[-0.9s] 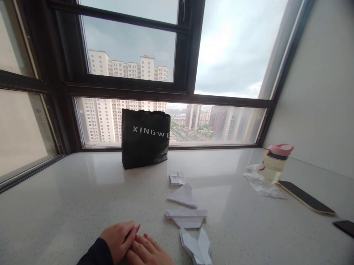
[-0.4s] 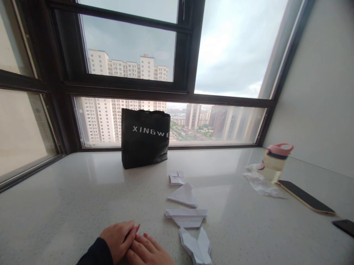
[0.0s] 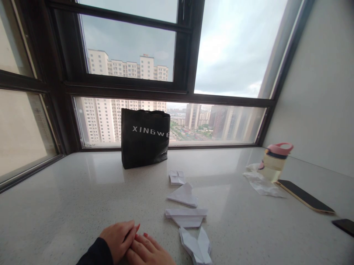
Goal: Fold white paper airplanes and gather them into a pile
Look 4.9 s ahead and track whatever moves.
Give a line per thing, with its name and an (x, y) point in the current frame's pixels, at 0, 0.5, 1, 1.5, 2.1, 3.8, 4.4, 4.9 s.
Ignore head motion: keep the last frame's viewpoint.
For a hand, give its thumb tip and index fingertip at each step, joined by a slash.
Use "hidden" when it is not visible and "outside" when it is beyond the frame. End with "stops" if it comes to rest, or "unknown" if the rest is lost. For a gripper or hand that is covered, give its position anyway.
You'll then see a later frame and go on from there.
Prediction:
bunch of white folded paper airplanes: (186, 215) (186, 215) (186, 215) (186, 215) (186, 215) (179, 211) (153, 216) (150, 218)
left hand: (135, 226)/(131, 242) (135, 226)/(131, 241) (134, 226)/(131, 241) (134, 226)/(131, 242) (135, 226)/(131, 241) (201, 248)/(205, 244) (145, 217)/(146, 196) (124, 201)/(124, 186)
right hand: outside/(123, 252) outside/(123, 251) outside/(124, 252) outside/(123, 253) outside/(123, 252) (178, 188)/(175, 182) (152, 240)/(156, 195) (174, 196)/(169, 191)

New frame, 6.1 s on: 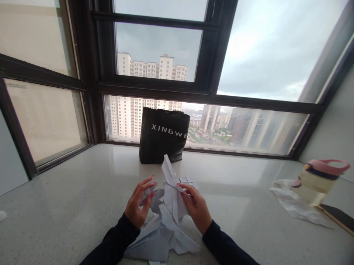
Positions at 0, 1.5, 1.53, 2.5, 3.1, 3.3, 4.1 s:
bunch of white folded paper airplanes: (165, 219) (165, 221) (165, 221) (166, 215) (166, 207) (168, 212) (166, 214)
left hand: (151, 196)/(155, 186) (154, 201)/(159, 187) (154, 201)/(159, 187) (148, 193)/(152, 187) (151, 197)/(157, 189) (140, 189)/(147, 180) (166, 226)/(160, 196)
right hand: (183, 195)/(178, 187) (175, 202)/(174, 189) (177, 200)/(175, 189) (186, 199)/(179, 193) (165, 225)/(157, 221) (183, 204)/(178, 206) (172, 211)/(176, 192)

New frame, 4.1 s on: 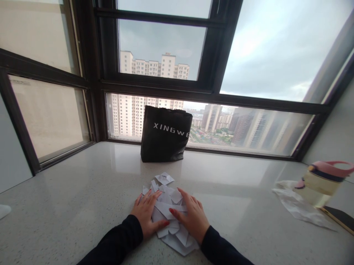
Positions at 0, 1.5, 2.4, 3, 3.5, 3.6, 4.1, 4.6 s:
bunch of white folded paper airplanes: (167, 212) (168, 212) (174, 208) (167, 210) (157, 206) (157, 208) (138, 206) (129, 204)
left hand: (167, 224)/(162, 194) (169, 220)/(163, 199) (158, 198)/(152, 178) (148, 201)/(156, 185) (178, 231)/(189, 233) (189, 255)/(198, 249) (177, 240)/(174, 216) (171, 221)/(171, 205)
right hand: (173, 209)/(178, 191) (181, 207)/(174, 206) (193, 192)/(189, 181) (173, 216)/(171, 202) (182, 199)/(170, 206) (185, 195)/(174, 199) (185, 193)/(179, 195) (171, 216)/(168, 195)

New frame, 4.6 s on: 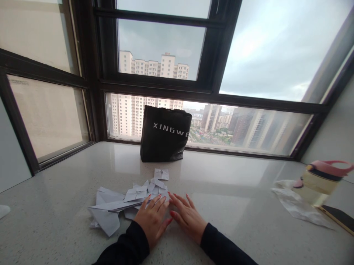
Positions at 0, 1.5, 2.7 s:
bunch of white folded paper airplanes: (128, 204) (114, 200) (114, 200)
right hand: (171, 215)/(168, 195) (172, 213)/(169, 200) (173, 215)/(167, 202)

